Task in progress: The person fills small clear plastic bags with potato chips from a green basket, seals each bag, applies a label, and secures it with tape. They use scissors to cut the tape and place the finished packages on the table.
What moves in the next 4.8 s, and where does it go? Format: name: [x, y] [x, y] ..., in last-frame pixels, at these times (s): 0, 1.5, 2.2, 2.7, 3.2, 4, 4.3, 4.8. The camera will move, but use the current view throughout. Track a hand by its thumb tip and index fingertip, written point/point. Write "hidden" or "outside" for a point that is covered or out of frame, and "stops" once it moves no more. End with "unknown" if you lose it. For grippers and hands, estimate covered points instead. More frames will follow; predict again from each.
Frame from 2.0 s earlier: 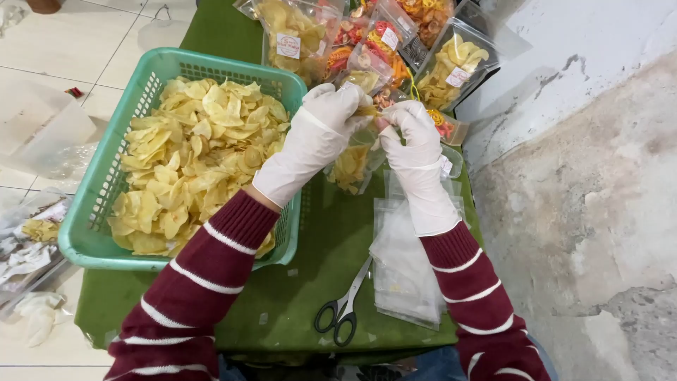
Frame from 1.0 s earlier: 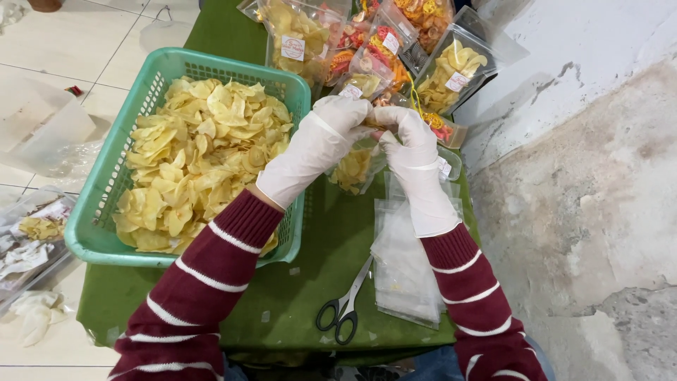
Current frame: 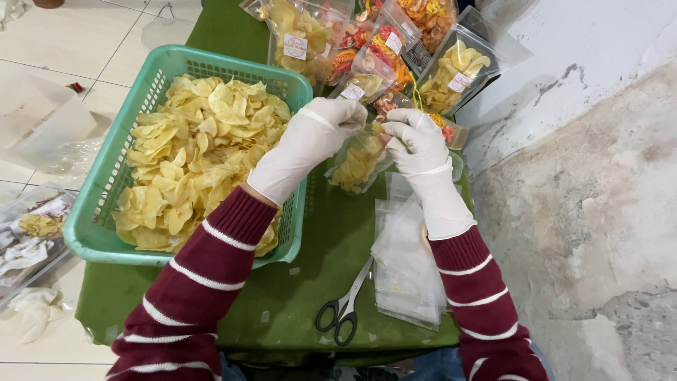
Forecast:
small clear bag of potato chips: [359, 159] [375, 154] [359, 168] [357, 165] [357, 155] [361, 158] [372, 152] [352, 164]
left hand: [358, 128]/[362, 120] [358, 113]/[367, 89] [366, 146]/[366, 131] [365, 139]/[360, 132] [361, 142]/[346, 121] [355, 145]/[341, 126] [360, 119]/[345, 102] [352, 140]/[350, 128]
right hand: [380, 131]/[383, 127] [426, 137]/[415, 141] [398, 138]/[393, 140] [358, 160]/[369, 146] [379, 133]/[383, 137] [401, 133]/[393, 142] [415, 129]/[409, 137] [383, 140]/[383, 134]

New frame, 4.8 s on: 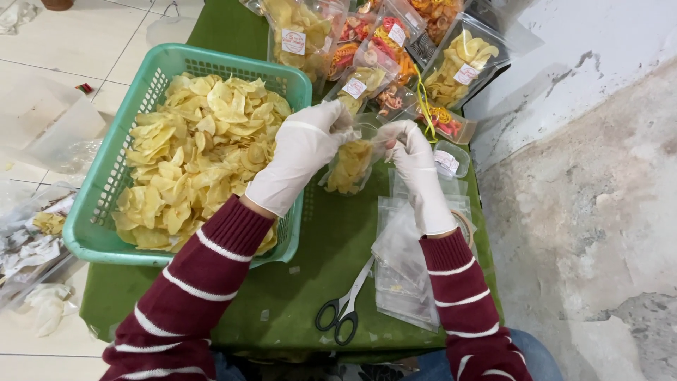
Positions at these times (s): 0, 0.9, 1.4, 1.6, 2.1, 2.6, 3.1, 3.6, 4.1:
small clear bag of potato chips: [351, 161] [379, 133] [382, 130] [379, 129] [366, 139] [362, 153] [359, 169] [361, 188] [359, 181]
left hand: [351, 137]/[348, 124] [352, 130]/[346, 137] [355, 129]/[346, 137] [351, 129]/[344, 133] [377, 145]/[359, 87] [378, 167]/[371, 129] [357, 168]/[362, 146] [360, 174]/[363, 177] [354, 158]/[361, 166]
right hand: [384, 136]/[383, 130] [391, 133]/[402, 138] [392, 134]/[409, 139] [390, 129]/[405, 140] [377, 142]/[389, 144] [403, 121]/[403, 117] [405, 142]/[400, 144] [389, 199]/[383, 184] [379, 178]/[379, 177]

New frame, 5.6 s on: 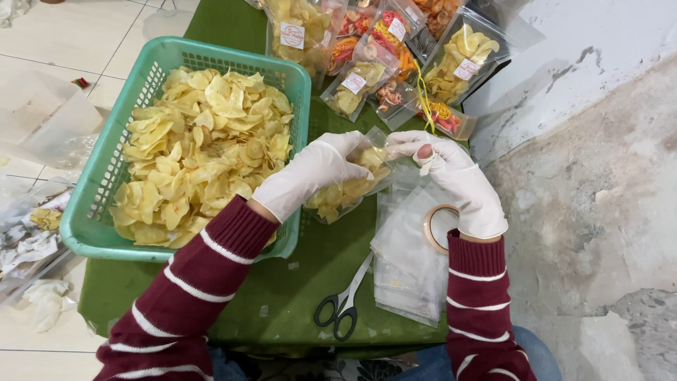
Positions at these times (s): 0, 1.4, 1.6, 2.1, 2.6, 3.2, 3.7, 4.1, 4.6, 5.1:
left hand: [369, 177]/[369, 148] [355, 143]/[359, 145] [355, 145]/[359, 146] [372, 168]/[367, 154] [366, 153]/[363, 146] [370, 149]/[367, 145] [367, 147]/[366, 145] [370, 157]/[367, 155] [376, 145]/[373, 141] [368, 149]/[365, 147]
right hand: [413, 143]/[388, 146] [398, 155]/[373, 155] [388, 154]/[365, 150] [369, 167]/[371, 132] [374, 157]/[380, 139] [364, 146]/[375, 141] [372, 147]/[378, 144] [374, 155]/[374, 146] [385, 148]/[381, 154] [386, 146]/[385, 153]

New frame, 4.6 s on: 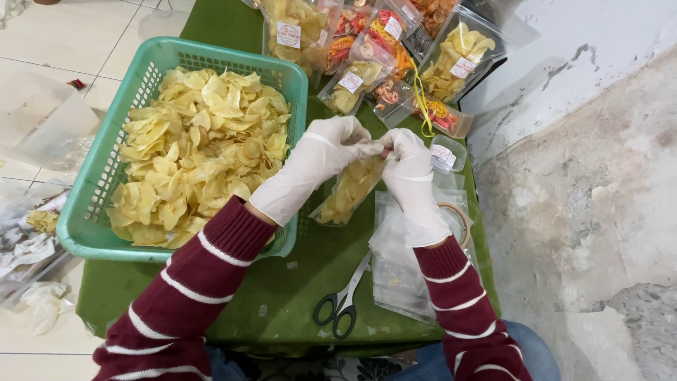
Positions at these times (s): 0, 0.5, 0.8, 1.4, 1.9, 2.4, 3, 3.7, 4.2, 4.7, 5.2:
small clear bag of potato chips: [352, 184] [355, 184] [355, 184] [353, 186] [352, 176] [353, 175] [345, 185] [350, 142] [355, 141] [361, 134] [352, 149]
left hand: [373, 144]/[370, 140] [365, 148]/[362, 146] [360, 146]/[358, 145] [365, 151]/[364, 151] [353, 142]/[354, 141] [359, 144]/[356, 142] [365, 158]/[365, 155] [342, 104]/[341, 97] [344, 102]/[343, 95] [349, 101]/[345, 97] [347, 110]/[346, 100]
right hand: [382, 147]/[378, 153] [383, 144]/[382, 152] [378, 150]/[377, 151] [376, 150]/[369, 150] [382, 146]/[375, 148] [385, 143]/[388, 151] [375, 150]/[373, 158] [376, 148]/[382, 124] [372, 146]/[378, 149] [389, 135]/[388, 141] [359, 153]/[362, 151]

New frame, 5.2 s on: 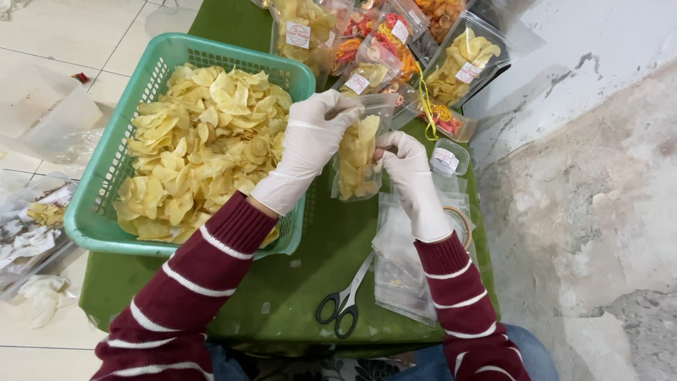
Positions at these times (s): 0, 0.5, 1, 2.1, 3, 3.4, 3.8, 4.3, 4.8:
small clear bag of potato chips: [360, 149] [365, 150] [361, 173] [361, 170] [352, 166] [358, 181] [331, 214] [334, 184] [336, 219]
left hand: [356, 110]/[356, 100] [360, 129]/[358, 116] [371, 148]/[370, 146] [365, 132]/[367, 129] [356, 136]/[357, 135] [395, 178]/[397, 140] [394, 148]/[381, 147] [361, 136]/[367, 133] [404, 171]/[396, 154]
right hand: [366, 154]/[369, 151] [376, 146]/[379, 151] [383, 136]/[386, 132] [389, 131]/[393, 125] [405, 149]/[429, 95] [403, 125]/[422, 99] [390, 134]/[413, 102] [392, 159]/[402, 99] [394, 135]/[405, 104]

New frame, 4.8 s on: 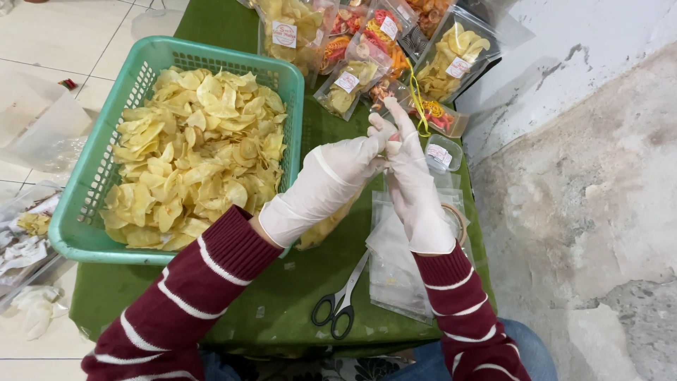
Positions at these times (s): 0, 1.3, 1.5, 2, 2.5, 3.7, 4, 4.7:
small clear bag of potato chips: [327, 220] [341, 188] [339, 190] [347, 176] [350, 180] [351, 187] [351, 186] [355, 175]
left hand: [393, 170]/[384, 153] [358, 120]/[359, 101] [368, 138]/[361, 119] [346, 125]/[348, 123] [349, 126]/[351, 124] [374, 149]/[370, 145] [374, 147]/[369, 144] [369, 133]/[361, 132]
right hand: [381, 134]/[392, 102] [367, 152]/[368, 139] [366, 156]/[361, 150] [382, 144]/[380, 138] [380, 146]/[386, 139] [372, 151]/[376, 146] [372, 149]/[379, 145] [383, 137]/[391, 141]

